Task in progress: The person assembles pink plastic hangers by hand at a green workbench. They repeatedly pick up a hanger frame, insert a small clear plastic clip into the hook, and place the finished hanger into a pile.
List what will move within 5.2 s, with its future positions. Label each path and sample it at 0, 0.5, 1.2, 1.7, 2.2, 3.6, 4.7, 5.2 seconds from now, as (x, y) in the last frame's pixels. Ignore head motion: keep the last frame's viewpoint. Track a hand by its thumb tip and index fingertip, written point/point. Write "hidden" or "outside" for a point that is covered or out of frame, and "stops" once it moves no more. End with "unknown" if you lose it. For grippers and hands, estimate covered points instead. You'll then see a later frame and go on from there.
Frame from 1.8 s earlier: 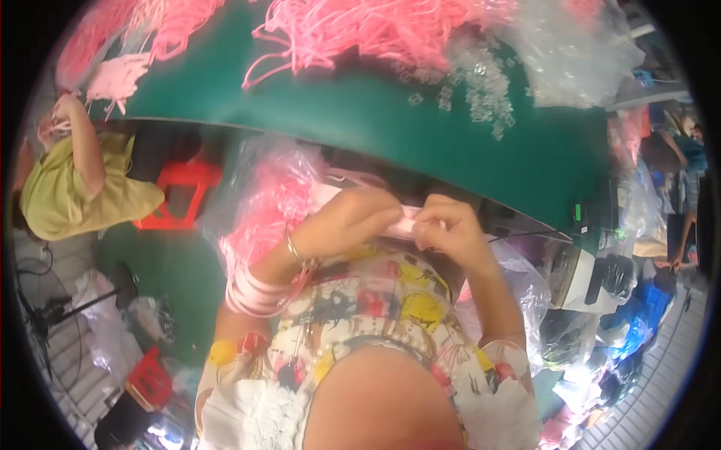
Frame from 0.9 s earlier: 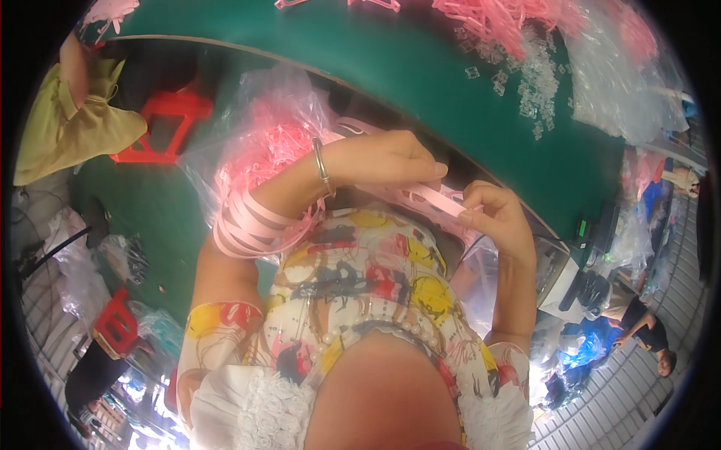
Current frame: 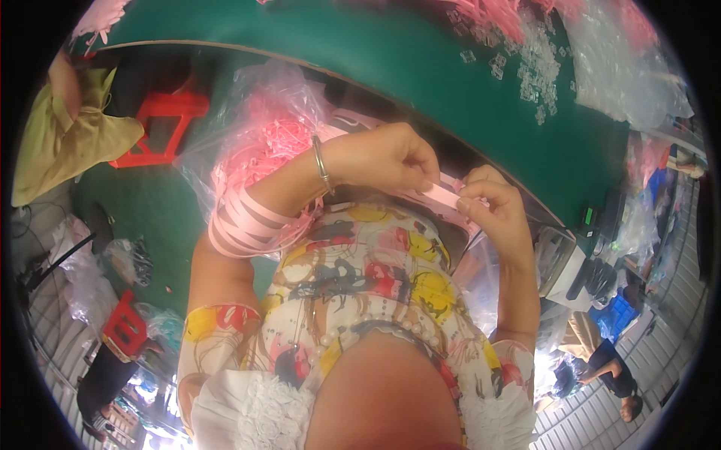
pink plastic frame with strap: (446, 196) (446, 191) (438, 174) (446, 201) (444, 203) (440, 203) (435, 208) (432, 188)
small clear plastic clip: (467, 56) (467, 56) (467, 122) (462, 180) (458, 188) hidden hidden hidden
left hand: (428, 189)/(426, 188) (438, 168)/(430, 170) (459, 71)/(464, 60) (451, 187)/(467, 166) (444, 184)/(453, 179) (430, 213)/(432, 210) (421, 203)/(420, 211) (426, 194)/(422, 185)
right hand: (460, 207)/(459, 203) (456, 207)/(460, 204) (446, 205)/(452, 204) (455, 207)/(458, 205) (459, 211)/(464, 210) (447, 209)/(448, 211) (418, 218)/(429, 199) (433, 202)/(438, 190)

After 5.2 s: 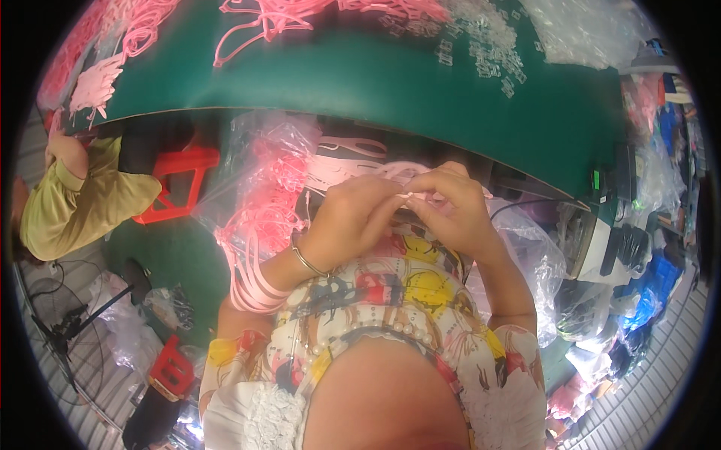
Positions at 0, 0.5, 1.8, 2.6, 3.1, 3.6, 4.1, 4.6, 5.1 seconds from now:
pink plastic frame with strap: (406, 191) (402, 181) (261, 203) hidden hidden hidden hidden hidden hidden
pink plastic frame: (239, 40) (239, 40) (239, 40) (262, 55) (331, 201) (396, 208) (404, 215) (364, 195) (374, 212)
pale pink strap: hidden hidden hidden hidden hidden hidden hidden (419, 179) (413, 196)
left hand: (399, 198)/(396, 191) (389, 213)/(389, 225) (344, 159)/(356, 157) (338, 133)/(342, 122) (337, 160)/(357, 168) (391, 194)/(402, 186) (395, 208)/(405, 205) (357, 186)/(369, 180) (366, 201)/(379, 199)
right hand: (412, 205)/(412, 192) (404, 217)/(401, 214) (272, 227)/(255, 208) (313, 40)/(317, 39) (376, 168)/(360, 163) (487, 82)/(483, 71) (482, 191)/(483, 185) (488, 197)/(481, 188) (461, 219)/(458, 213)

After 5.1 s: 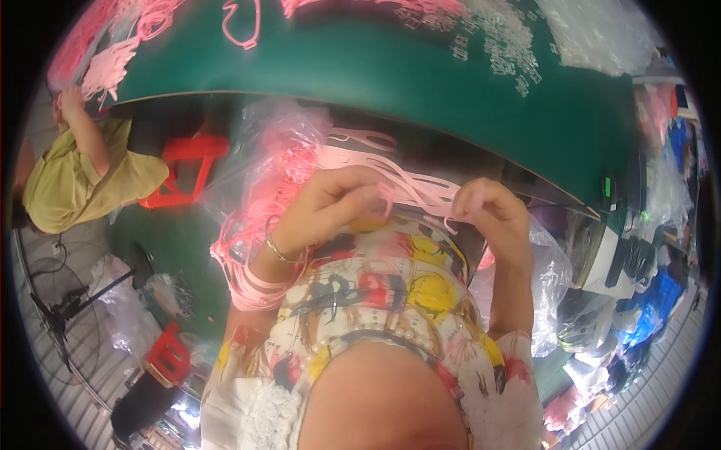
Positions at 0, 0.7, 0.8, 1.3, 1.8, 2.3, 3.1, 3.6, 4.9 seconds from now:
pink plastic frame: (381, 202) (358, 218) (360, 218) (376, 199) (327, 215) (333, 223) (341, 223) (348, 207) hidden
pale pink strap: (422, 189) (388, 186) (387, 187) (385, 176) (365, 181) (373, 195) (388, 192) (392, 202) (388, 201)
left hand: (374, 191)/(387, 190) (363, 201)/(377, 206) (367, 202)/(380, 207) (374, 185)/(377, 184) (336, 189)/(341, 193) (349, 196)/(348, 213) (353, 203)/(355, 212) (370, 220)/(372, 227) (369, 208)/(376, 213)
right hand: (470, 215)/(467, 209) (406, 194)/(402, 204) (399, 195)/(396, 206) (390, 197)/(392, 191) (385, 172)/(383, 177) (397, 193)/(397, 184) (419, 175)/(411, 169) (448, 114)/(446, 107) (395, 194)/(388, 189)

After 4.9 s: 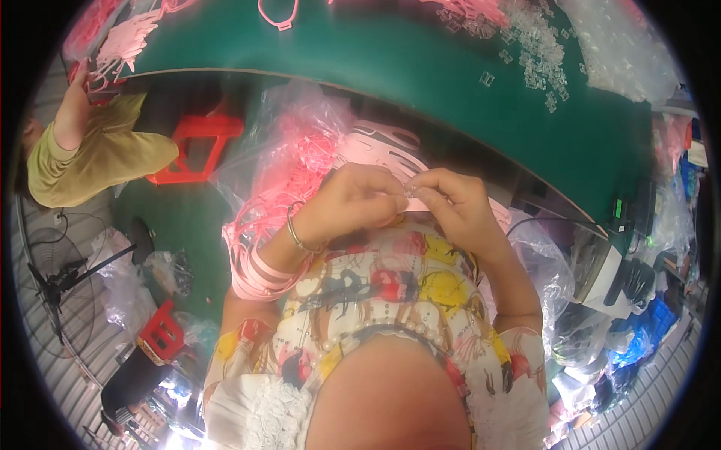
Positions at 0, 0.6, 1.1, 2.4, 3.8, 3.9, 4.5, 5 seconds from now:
pink plastic frame: hidden (386, 221) hidden (398, 196) hidden hidden hidden (382, 207)
pale pink strap: (412, 200) (420, 210) (422, 202) (405, 167) (409, 187) (411, 189) (416, 198) (402, 181)
small clear plastic clip: (409, 188) (409, 203) (411, 194) hidden hidden hidden hidden hidden
left hand: (393, 205)/(399, 211) (397, 201)/(400, 209) (399, 201)/(409, 186) (395, 166)/(408, 165) (409, 190)/(412, 186) (405, 196)/(409, 185) (404, 204)/(404, 194) (390, 180)/(394, 193)
right hand: (421, 193)/(414, 188) (424, 200)/(415, 193) (422, 189)/(416, 193) (413, 160)/(410, 162) (420, 187)/(423, 182) (421, 193)/(427, 187) (415, 185)/(417, 198) (409, 182)/(407, 173)

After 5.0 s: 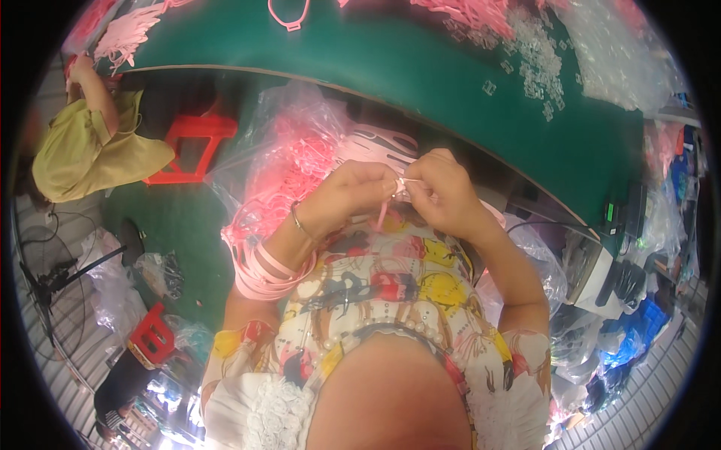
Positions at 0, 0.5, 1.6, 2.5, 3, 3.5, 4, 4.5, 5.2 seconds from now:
pink plastic frame: (384, 210) (391, 188) (407, 183) (455, 183) (441, 177) (438, 183) (478, 196) (472, 211) (473, 217)
pale pink strap: (403, 184) (422, 178) (396, 212) (427, 166) (414, 170) (431, 177) (441, 175) (443, 192) (446, 191)
left hand: (392, 184)/(396, 196) (379, 149)/(377, 144) (341, 133)/(378, 148) (425, 173)/(436, 152) (422, 177)/(438, 151) (422, 164)/(428, 157) (411, 170)/(413, 190) (420, 191)/(414, 195) (439, 159)/(426, 180)
right hand: (411, 186)/(409, 178) (415, 187)/(411, 174) (470, 203)/(458, 186) (434, 213)/(465, 149) (422, 204)/(450, 149) (428, 194)/(436, 156) (470, 205)/(466, 173) (461, 202)/(459, 202) (467, 201)/(470, 210)

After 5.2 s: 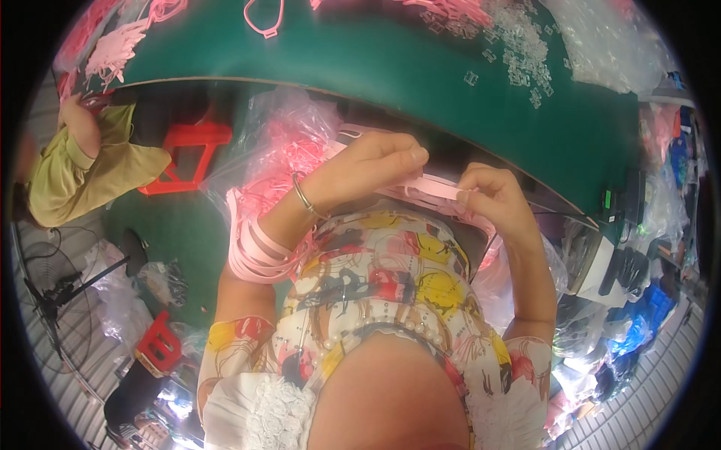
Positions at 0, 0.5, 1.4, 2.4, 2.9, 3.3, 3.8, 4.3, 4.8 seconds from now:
pink plastic frame: (464, 211) (463, 209) (455, 183) (437, 162) (462, 172) (463, 170) hidden hidden hidden
pale pink strap: (435, 187) (442, 196) (439, 192) (430, 189) (434, 203) (435, 208) (438, 215) (428, 205) (430, 229)
small clear plastic clip: (471, 78) (471, 78) (471, 78) (458, 149) (449, 188) (448, 193) (443, 199) (440, 205) hidden
left hand: (423, 154)/(413, 177) (426, 186)/(426, 178) (442, 166)/(438, 175) (458, 81)/(462, 71) (436, 188)/(438, 187) (431, 196)/(440, 190) (428, 210)/(443, 200) (430, 207)/(434, 199) (431, 225)/(431, 230)
right hand: (458, 195)/(461, 204) (460, 205)/(459, 211) (459, 208)/(460, 207) (447, 207)/(454, 208) (449, 211)/(455, 211) (450, 214)/(454, 213) (454, 214)/(454, 218) (445, 207)/(447, 214) (438, 217)/(440, 216)

